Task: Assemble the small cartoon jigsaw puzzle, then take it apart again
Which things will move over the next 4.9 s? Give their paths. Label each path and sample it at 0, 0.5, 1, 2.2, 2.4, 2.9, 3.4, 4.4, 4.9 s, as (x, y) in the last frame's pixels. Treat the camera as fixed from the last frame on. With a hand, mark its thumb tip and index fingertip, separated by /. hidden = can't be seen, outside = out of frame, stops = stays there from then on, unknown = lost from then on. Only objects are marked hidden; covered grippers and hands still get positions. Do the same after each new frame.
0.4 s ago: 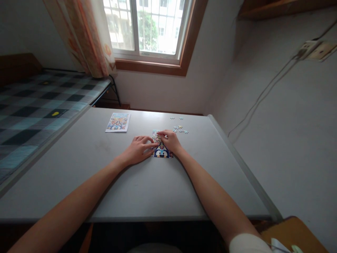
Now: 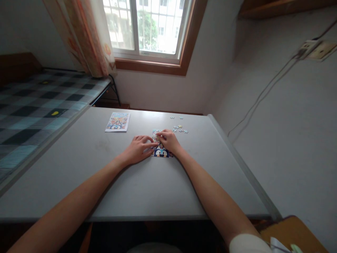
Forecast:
small multicolored jigsaw piece: (157, 135) (163, 133) (161, 135) (160, 136) (160, 136) (166, 131) (165, 135) stops
right hand: (159, 136)/(155, 136) (166, 134)/(161, 133) (165, 136)/(159, 135) (162, 137)/(158, 137) (160, 136)/(158, 136) (166, 132)/(164, 129) (166, 135)/(164, 135) (166, 135)/(163, 134) (165, 136)/(163, 137)

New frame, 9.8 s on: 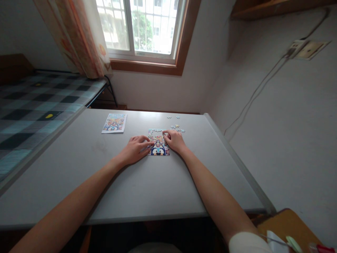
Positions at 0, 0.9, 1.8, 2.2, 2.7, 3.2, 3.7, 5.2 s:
yellow and blue jigsaw piece: (177, 126) (177, 126) (177, 128) (177, 130) (169, 128) (162, 133) (155, 134) (155, 136)
right hand: (165, 136)/(162, 134) (179, 128)/(177, 127) (179, 129)/(179, 129) (179, 129)/(180, 128) (169, 128)/(168, 126) (163, 132)/(162, 132) (157, 135)/(153, 134) (156, 136)/(154, 137)

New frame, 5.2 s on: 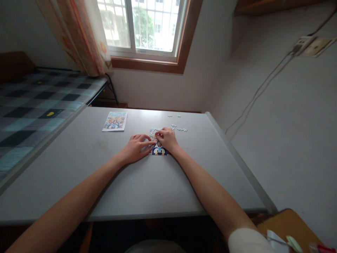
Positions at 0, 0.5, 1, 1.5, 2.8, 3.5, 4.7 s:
yellow and blue jigsaw piece: (155, 134) (156, 134) (163, 133) (161, 133) (161, 134) hidden hidden
left hand: (151, 149)/(156, 144) (151, 149)/(157, 144) (151, 148)/(157, 143) (151, 148)/(157, 143) (151, 148)/(157, 143) (151, 147)/(155, 139) (155, 151)/(157, 137)
right hand: (157, 135)/(155, 135) (157, 135)/(155, 135) (163, 133)/(161, 134) (163, 135)/(160, 134) (163, 135)/(160, 135) (176, 128)/(173, 127) (178, 128)/(176, 127)

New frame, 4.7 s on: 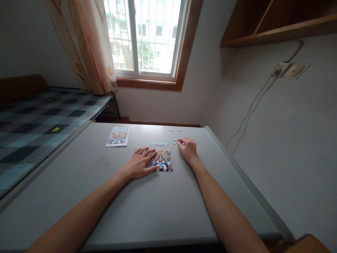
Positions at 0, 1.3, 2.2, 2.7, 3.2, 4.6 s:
right hand: (179, 142)/(178, 142) (177, 145)/(173, 144) (176, 148)/(176, 147) (176, 148)/(176, 146) (172, 144)/(171, 141) (170, 144)/(168, 143)

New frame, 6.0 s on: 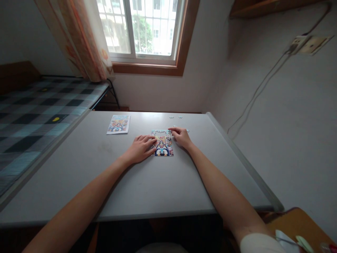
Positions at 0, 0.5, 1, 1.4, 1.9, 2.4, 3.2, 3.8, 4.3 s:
partly assembled cartoon jigsaw puzzle: (162, 143) (162, 143) (162, 143) (164, 145) (166, 149) stops
light blue jigsaw piece: (170, 131) (171, 130) (170, 129) (169, 131) (162, 135) (162, 135) (163, 132) (161, 135) (161, 136)
right hand: (172, 131)/(167, 130) (171, 132)/(172, 129) (170, 132)/(168, 130) (169, 132)/(168, 131) (164, 136)/(161, 135) (163, 136)/(159, 135) (164, 133)/(162, 131) (162, 135)/(160, 135) (161, 135)/(160, 135)

